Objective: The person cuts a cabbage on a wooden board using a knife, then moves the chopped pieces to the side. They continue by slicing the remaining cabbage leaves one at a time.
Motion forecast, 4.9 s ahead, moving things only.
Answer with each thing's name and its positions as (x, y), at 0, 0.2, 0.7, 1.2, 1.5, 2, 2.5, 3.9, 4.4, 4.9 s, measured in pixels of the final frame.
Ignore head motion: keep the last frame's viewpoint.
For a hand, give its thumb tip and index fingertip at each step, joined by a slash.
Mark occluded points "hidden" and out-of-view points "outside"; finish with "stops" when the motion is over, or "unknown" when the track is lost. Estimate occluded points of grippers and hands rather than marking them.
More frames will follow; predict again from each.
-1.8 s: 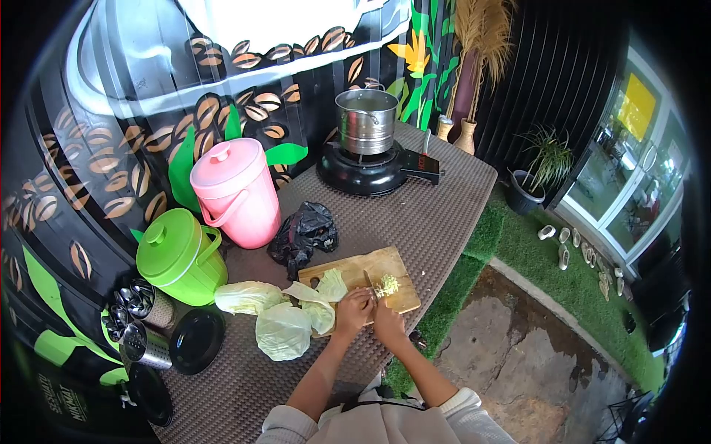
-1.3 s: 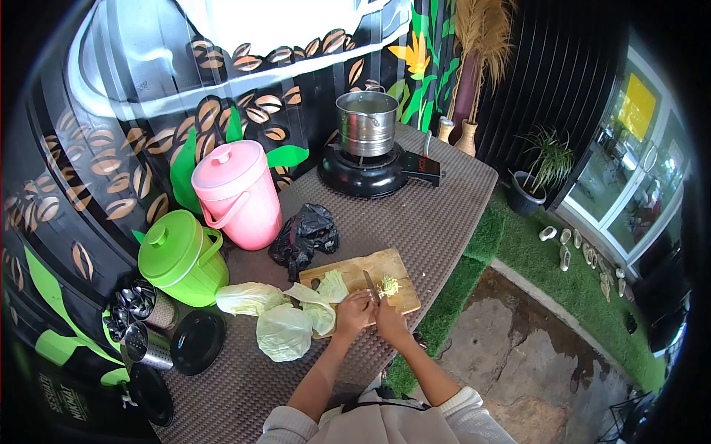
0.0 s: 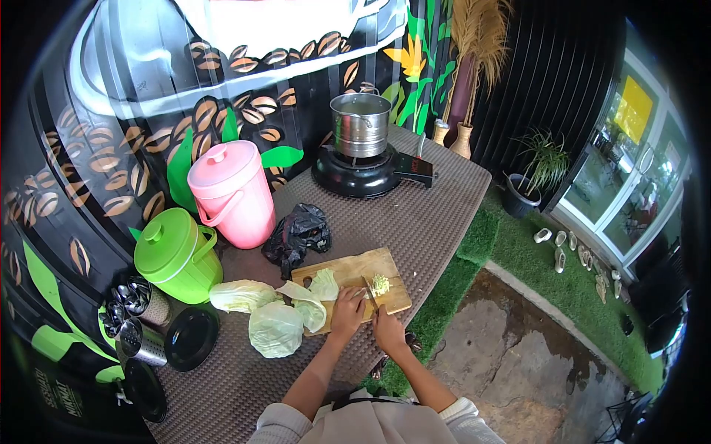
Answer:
right hand: (375, 315)/(382, 314) (374, 316)/(381, 313) (372, 308)/(379, 304) (373, 311)/(379, 307) (368, 310)/(376, 305) stops

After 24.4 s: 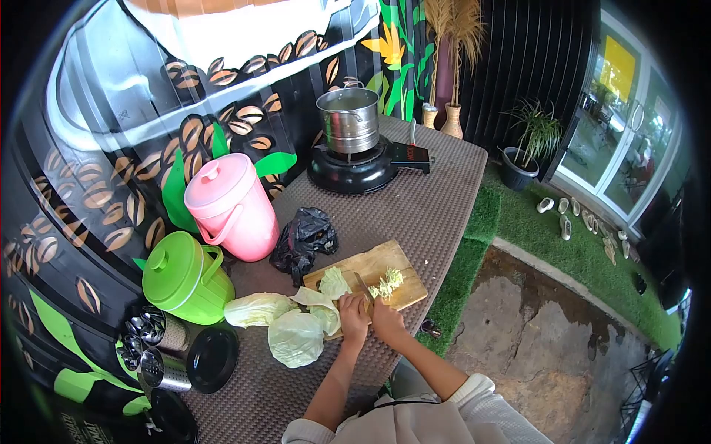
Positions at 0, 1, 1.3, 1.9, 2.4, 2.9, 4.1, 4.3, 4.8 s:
kitchen knife with black handle: (368, 292) (367, 293) (377, 295) (393, 291) (419, 290) (400, 289) (396, 285) (388, 282) (399, 279)
left hand: (362, 300)/(363, 298) (363, 300)/(364, 300) (369, 300)/(366, 294) (370, 296)/(369, 290) (366, 309)/(374, 303) (371, 315)/(379, 299) (380, 304)/(379, 299) (379, 304)/(377, 300) (379, 296)/(374, 271)
right hand: (375, 313)/(381, 306) (373, 313)/(379, 307) (384, 308)/(391, 306) (401, 305)/(404, 308) (419, 298)/(426, 295) (411, 300)/(416, 296) (402, 298)/(409, 296) (396, 292)/(401, 288) (406, 294)/(412, 292)

